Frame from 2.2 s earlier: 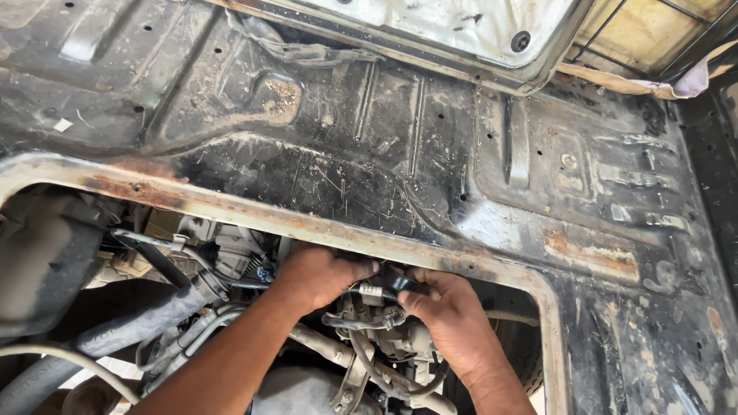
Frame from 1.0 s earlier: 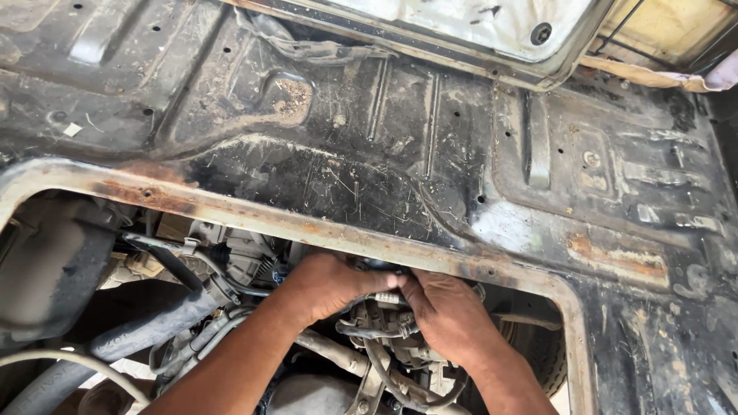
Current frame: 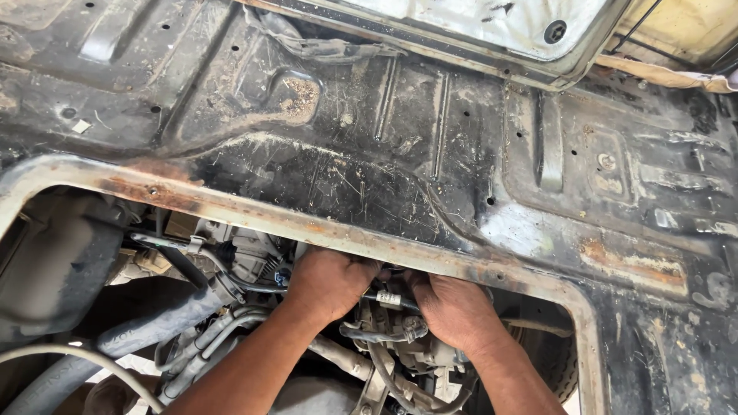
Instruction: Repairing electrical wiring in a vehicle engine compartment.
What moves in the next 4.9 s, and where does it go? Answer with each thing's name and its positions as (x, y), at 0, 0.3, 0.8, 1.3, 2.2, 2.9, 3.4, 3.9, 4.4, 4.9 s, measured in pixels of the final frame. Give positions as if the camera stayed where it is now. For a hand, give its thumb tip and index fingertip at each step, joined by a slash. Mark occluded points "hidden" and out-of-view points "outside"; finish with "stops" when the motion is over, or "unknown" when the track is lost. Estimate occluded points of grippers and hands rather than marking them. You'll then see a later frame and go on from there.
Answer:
black wiring harness lead: hidden hidden hidden (342, 300) hidden (358, 305) (361, 303) (364, 302) (367, 300) (361, 292)
left hand: (377, 259)/(377, 251) (391, 276)/(371, 270) (371, 262)/(357, 259) (371, 260)/(368, 246) (373, 262)/(357, 246) (394, 264)/(388, 251) (379, 261)/(368, 253) (405, 277)/(385, 247) (392, 264)/(372, 258) (366, 250)/(352, 248)
right hand: (416, 286)/(416, 266) (414, 280)/(421, 274) (422, 295)/(425, 289) (393, 284)/(415, 272) (407, 272)/(399, 261) (410, 282)/(408, 273) (421, 281)/(413, 273) (420, 268)/(423, 254) (398, 284)/(410, 259) (396, 285)/(412, 289)

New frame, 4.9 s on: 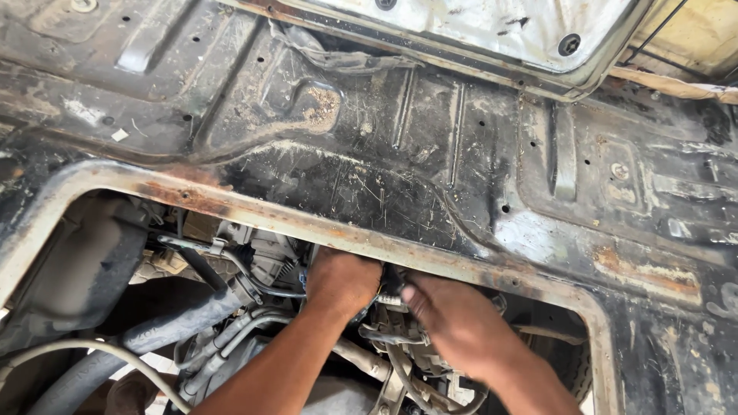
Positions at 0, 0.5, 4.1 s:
roll of black electrical tape: (393, 280) (406, 267) outside
left hand: (376, 255)/(361, 253) (399, 254)/(400, 247) (371, 306)/(362, 307)
right hand: (405, 291)/(420, 295) (393, 279)/(409, 291) outside

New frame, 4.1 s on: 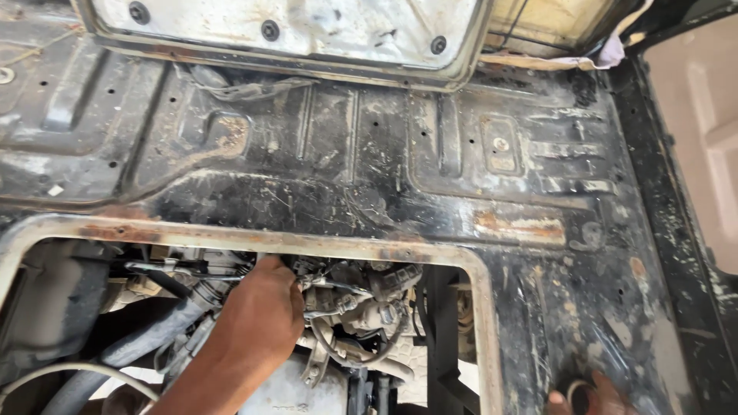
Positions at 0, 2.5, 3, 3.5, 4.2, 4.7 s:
roll of black electrical tape: (580, 394) (586, 408) stops
black wiring harness lead: hidden (327, 287) (327, 295) (328, 298) (323, 304) (325, 304)
left hand: (292, 291)/(287, 294) (299, 308)/(309, 314) (301, 309)/(313, 325) (306, 314)/(314, 331) stops

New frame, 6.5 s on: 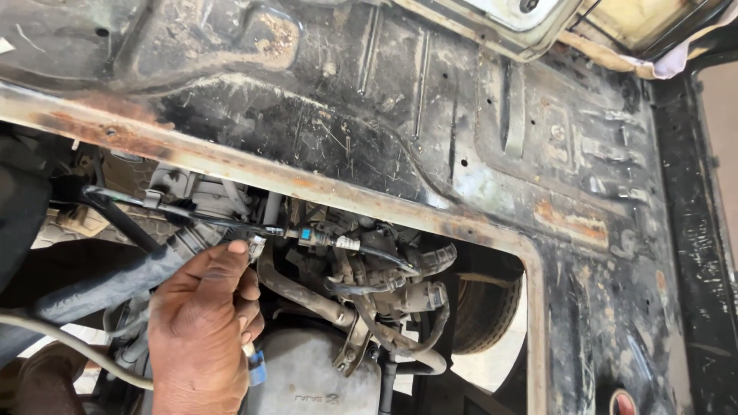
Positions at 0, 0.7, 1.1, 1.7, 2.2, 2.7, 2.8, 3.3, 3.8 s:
grey connector with yellow wire: (255, 246) (226, 235) (262, 235) (278, 242) (324, 258) (317, 257) (307, 256) (289, 257) (299, 254)
black wiring harness lead: hidden (316, 255) (325, 258) (348, 266) (344, 276) (340, 274) (334, 271) (322, 259) (327, 255)
left hand: (243, 246)/(257, 260) (221, 244)/(234, 252) (259, 255)/(264, 240) (286, 258)/(276, 253) (335, 273)/(321, 265) (334, 264)/(326, 256) (327, 267)/(314, 255) (310, 280)/(290, 249) (317, 276)/(295, 249)
right hand: outside/(463, 373) (332, 251)/(328, 225) (330, 259)/(345, 228) (358, 259)/(353, 229) (347, 275)/(340, 243) (347, 280)/(338, 246) (346, 278)/(337, 244) (347, 258)/(342, 231) (338, 260)/(334, 236)

